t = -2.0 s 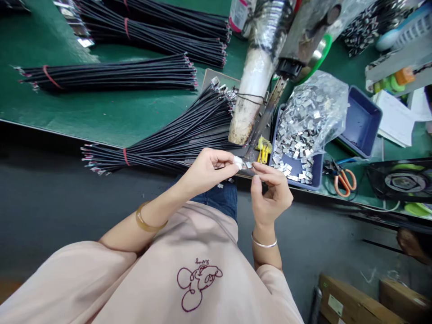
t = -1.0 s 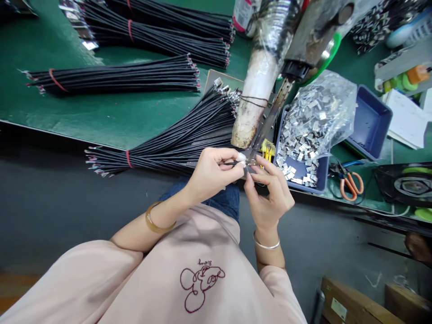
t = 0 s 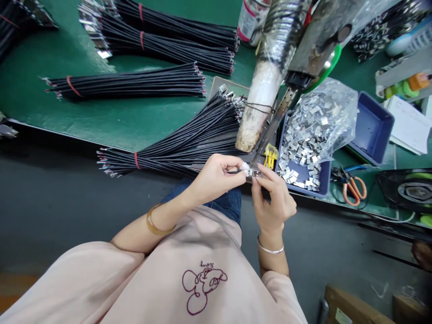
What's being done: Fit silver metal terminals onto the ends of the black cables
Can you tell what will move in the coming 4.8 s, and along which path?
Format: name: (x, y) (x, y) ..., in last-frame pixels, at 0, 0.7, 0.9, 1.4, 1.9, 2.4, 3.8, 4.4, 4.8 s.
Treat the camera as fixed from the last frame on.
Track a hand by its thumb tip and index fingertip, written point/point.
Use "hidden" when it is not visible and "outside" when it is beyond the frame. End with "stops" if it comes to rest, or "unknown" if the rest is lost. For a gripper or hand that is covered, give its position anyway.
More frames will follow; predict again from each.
black cable: (232, 172) (230, 177) (229, 183) (226, 185) (229, 171) (229, 167) hidden hidden hidden
silver metal terminal: (254, 172) (256, 180) (253, 184) (251, 184) (254, 171) (253, 168) hidden hidden hidden
silver metal terminal: hidden hidden hidden hidden hidden hidden hidden (278, 185) (257, 177)
left hand: (246, 177)/(245, 182) (249, 182)/(246, 187) (246, 187)/(245, 192) (247, 187)/(242, 193) (248, 175)/(244, 181) (249, 169)/(245, 175) (237, 161)/(240, 163) (249, 185)/(247, 181) (254, 186)/(247, 183)
right hand: (253, 180)/(253, 179) (253, 184)/(255, 186) (256, 176)/(258, 180) (249, 186)/(250, 188) (256, 182)/(258, 181) (252, 180)/(252, 180) (302, 160)/(300, 162) (286, 179)/(288, 186) (261, 187)/(260, 186)

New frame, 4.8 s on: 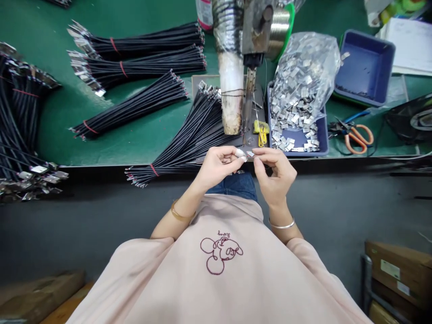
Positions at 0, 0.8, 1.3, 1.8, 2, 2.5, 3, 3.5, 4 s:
silver metal terminal: (250, 154) (248, 156) (248, 152) (247, 150) (246, 147) (246, 149) (246, 151) (245, 157) (246, 145)
left hand: (250, 162)/(244, 162) (247, 161)/(244, 160) (245, 156)/(244, 159) (245, 154)/(244, 156) (242, 152)/(243, 154) (242, 154)/(243, 156) (242, 157)/(243, 159) (244, 160)/(242, 161) (242, 152)/(245, 155)
right hand: (256, 161)/(254, 161) (254, 165)/(254, 165) (253, 164)/(252, 164) (251, 159)/(250, 159) (250, 156)/(248, 157) (250, 156)/(248, 158) (249, 159)/(247, 159) (251, 162)/(247, 163) (248, 154)/(244, 154)

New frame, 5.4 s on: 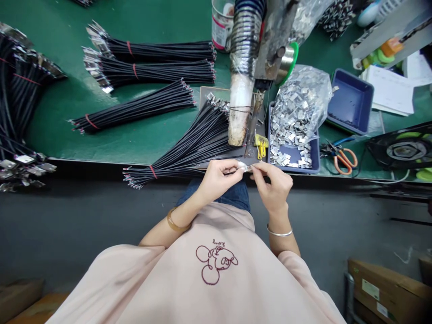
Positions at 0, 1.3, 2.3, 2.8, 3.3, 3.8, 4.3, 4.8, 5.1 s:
silver metal terminal: (250, 168) (248, 160) hidden hidden hidden hidden hidden hidden hidden
left hand: (245, 170)/(246, 173) (244, 161)/(238, 168) unknown
right hand: (254, 169)/(250, 169) (250, 170)/(249, 172) (276, 169)/(280, 171) (291, 172)/(292, 174) (295, 156)/(295, 158) (295, 148)/(294, 151) unknown

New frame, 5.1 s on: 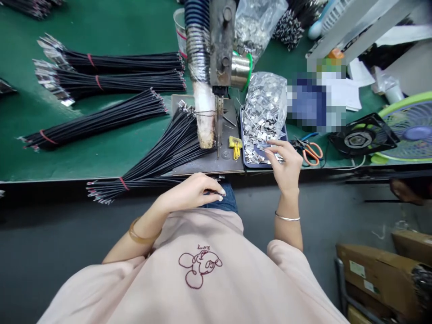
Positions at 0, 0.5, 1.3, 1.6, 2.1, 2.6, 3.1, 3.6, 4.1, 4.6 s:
black cable: (211, 192) (207, 174) (202, 173) (202, 170) (203, 172) (207, 174) (205, 172) (203, 170) (202, 167) (203, 163)
silver metal terminal: hidden hidden hidden (242, 160) (221, 166) (221, 171) (221, 167) (227, 162) (220, 162) (220, 157)
left hand: (222, 196)/(224, 198) (223, 177)/(220, 177) (219, 172)/(216, 172) (218, 168)/(216, 176) (221, 173)/(217, 179) (220, 175)/(218, 180) (219, 173)/(218, 175) (219, 171)/(217, 171) (217, 166)/(217, 169) (219, 162)/(217, 164)
right hand: (267, 151)/(264, 152) (272, 155)/(267, 150) (257, 151)/(260, 155) (246, 162)/(247, 165) (228, 168)/(228, 170) (229, 170)/(229, 173) (228, 172)/(228, 172) (231, 169)/(230, 169) (224, 175)/(222, 176) (224, 168)/(222, 171)

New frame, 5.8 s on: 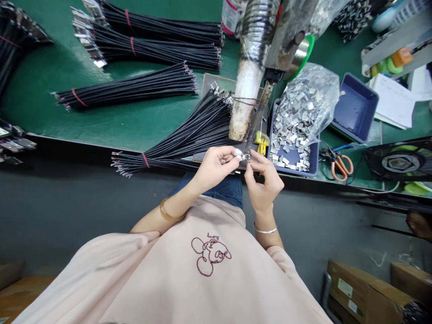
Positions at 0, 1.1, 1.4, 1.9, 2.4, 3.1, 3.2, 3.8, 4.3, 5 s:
black cable: (227, 158) (228, 160) (225, 160) (226, 155) (225, 155) (232, 170) (227, 166) (228, 167) (228, 169) (226, 161)
silver metal terminal: (246, 157) (247, 157) (244, 158) (247, 153) (246, 153) (250, 166) (248, 165) (248, 164) stops
left hand: (243, 160)/(242, 163) (242, 162)/(248, 163) (241, 163)/(243, 168) (241, 158)/(241, 163) (241, 158)/(241, 162) (241, 169)/(244, 171) (240, 167)/(238, 173) (242, 169)/(243, 169) (238, 170)/(236, 174) (245, 164)/(241, 165)
right hand: (249, 167)/(247, 167) (249, 165)/(247, 166) (248, 163)/(246, 163) (248, 162)/(247, 165) (247, 162)/(245, 164) (254, 159)/(257, 164) (252, 162)/(255, 165) (263, 166)/(262, 168) (244, 167)/(245, 170) (263, 166)/(263, 164)

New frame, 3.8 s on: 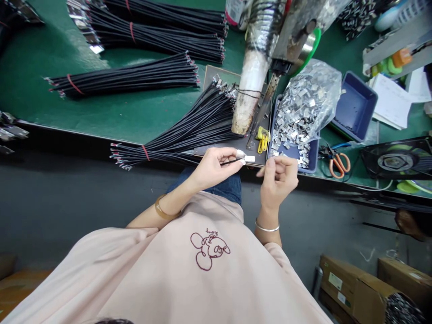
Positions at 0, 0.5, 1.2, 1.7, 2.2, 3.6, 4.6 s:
black cable: (229, 161) (230, 163) (228, 155) (230, 148) (231, 156) (228, 158) (233, 166)
silver metal terminal: (250, 158) (249, 156) (249, 156) (250, 148) (251, 158) (248, 154) (245, 158)
left hand: (244, 163)/(244, 163) (240, 164)/(238, 169) (247, 158)/(243, 159) (248, 151)/(244, 152) (245, 161)/(243, 164) (242, 160)/(240, 165) (242, 165)/(244, 168)
right hand: (265, 161)/(264, 163) (246, 162)/(246, 165) (265, 161)/(266, 159) (251, 158)/(251, 161) (268, 163)/(269, 164) (251, 158)/(250, 159) (249, 165)/(245, 166)

